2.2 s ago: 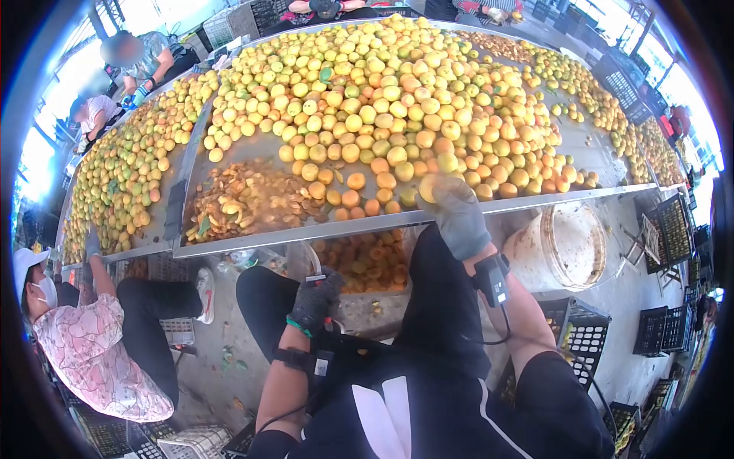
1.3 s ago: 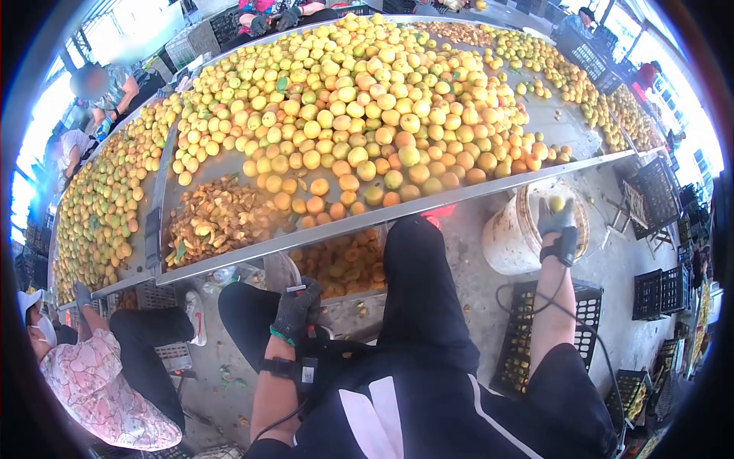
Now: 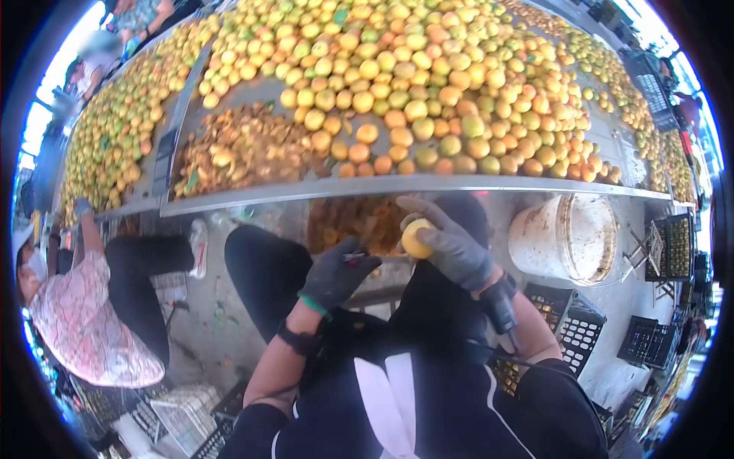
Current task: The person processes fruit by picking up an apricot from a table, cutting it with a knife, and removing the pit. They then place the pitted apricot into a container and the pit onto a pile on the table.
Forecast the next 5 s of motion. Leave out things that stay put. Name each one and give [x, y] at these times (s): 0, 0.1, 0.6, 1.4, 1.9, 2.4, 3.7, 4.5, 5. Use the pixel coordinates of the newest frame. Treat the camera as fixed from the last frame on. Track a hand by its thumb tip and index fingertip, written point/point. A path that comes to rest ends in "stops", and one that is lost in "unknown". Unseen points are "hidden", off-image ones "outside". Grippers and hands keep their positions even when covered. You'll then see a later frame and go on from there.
red-handled knife: [354, 257] [374, 267] [384, 312] [383, 319] [384, 314] [388, 323] [396, 309] [349, 267] [378, 308]
yellow-orange apricot: [419, 238] [397, 266] [417, 310] [415, 321] [404, 324] [402, 328] [407, 318] [421, 287] [412, 309]
left hand: [370, 256]/[364, 253] [375, 272]/[365, 256] [370, 322]/[394, 313] [381, 343]/[377, 316] [380, 330]/[372, 309] [379, 342]/[376, 321] [390, 331]/[383, 298] [367, 307]/[363, 281] [383, 332]/[370, 312]
right hand: [420, 231]/[404, 205] [388, 260]/[378, 241] [404, 296]/[392, 281] [400, 339]/[405, 293] [388, 343]/[391, 302] [391, 346]/[390, 306] [398, 333]/[399, 293] [434, 292]/[419, 241] [409, 324]/[411, 268]

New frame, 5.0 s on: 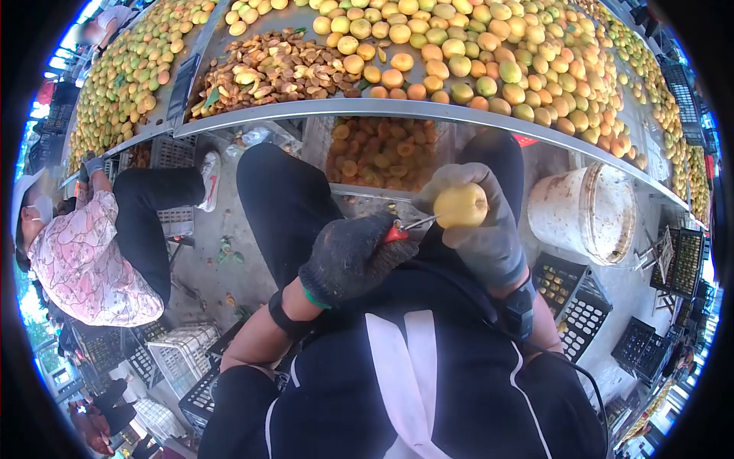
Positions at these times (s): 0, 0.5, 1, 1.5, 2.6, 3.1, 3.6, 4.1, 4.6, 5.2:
red-handled knife: [405, 228] [409, 227] [409, 223] [412, 220] [407, 212] [411, 208] [405, 198] [402, 211] stops
yellow-orange apricot: [460, 207] [457, 205] [458, 208] [449, 204] [428, 195] [439, 190] [431, 183] [428, 186] [424, 202] [424, 206]
left hand: [407, 257]/[394, 232] [408, 244]/[392, 226] [398, 232]/[396, 218] [411, 241]/[406, 215] [420, 244]/[417, 219] [423, 238]/[416, 209] [411, 228]/[404, 202] [404, 232]/[399, 208] [401, 228]/[397, 198] [402, 223]/[399, 192]
right hand: [444, 241]/[451, 176] [436, 226]/[452, 177] [438, 225]/[451, 182] [423, 226]/[436, 176] [452, 195]/[420, 163] [468, 192]/[427, 159] [438, 195]/[422, 162] [434, 197]/[420, 165] [422, 210]/[414, 182] [437, 198]/[413, 182]

